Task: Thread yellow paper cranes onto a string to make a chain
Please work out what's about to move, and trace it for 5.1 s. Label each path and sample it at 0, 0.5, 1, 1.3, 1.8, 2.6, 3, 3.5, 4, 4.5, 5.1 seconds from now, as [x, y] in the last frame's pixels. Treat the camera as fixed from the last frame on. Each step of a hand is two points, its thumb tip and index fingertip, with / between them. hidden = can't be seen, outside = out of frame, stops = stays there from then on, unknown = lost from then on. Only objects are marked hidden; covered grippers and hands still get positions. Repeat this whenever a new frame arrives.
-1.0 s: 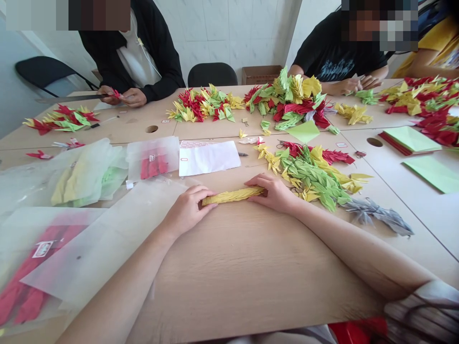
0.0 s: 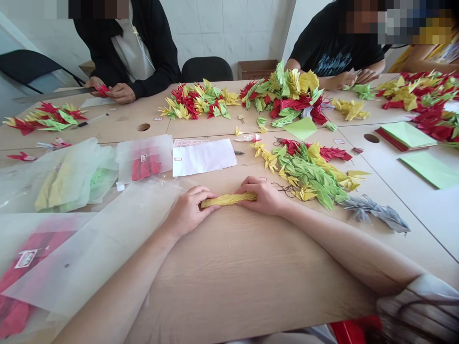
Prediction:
string of yellow paper cranes: [229, 200] [229, 199] [230, 195] [230, 194] [229, 198] [228, 201] [234, 199] [235, 201] [227, 185] [235, 194] [246, 199]
left hand: [219, 205]/[218, 198] [218, 203]/[218, 197] [217, 204]/[219, 190] [211, 203]/[212, 190] [212, 204]/[213, 196] [223, 208]/[219, 196] [225, 208]/[223, 200] [229, 208]/[230, 193] [223, 196]/[222, 186] [233, 191]/[244, 202] [242, 202]/[245, 206]
right hand: [241, 203]/[236, 197] [241, 201]/[235, 194] [241, 199]/[236, 190] [242, 198]/[236, 189] [241, 203]/[235, 194] [239, 204]/[233, 196] [247, 202]/[244, 194] [243, 204]/[242, 197] [257, 171]/[257, 188] [279, 144]/[277, 159] [281, 143]/[280, 158]

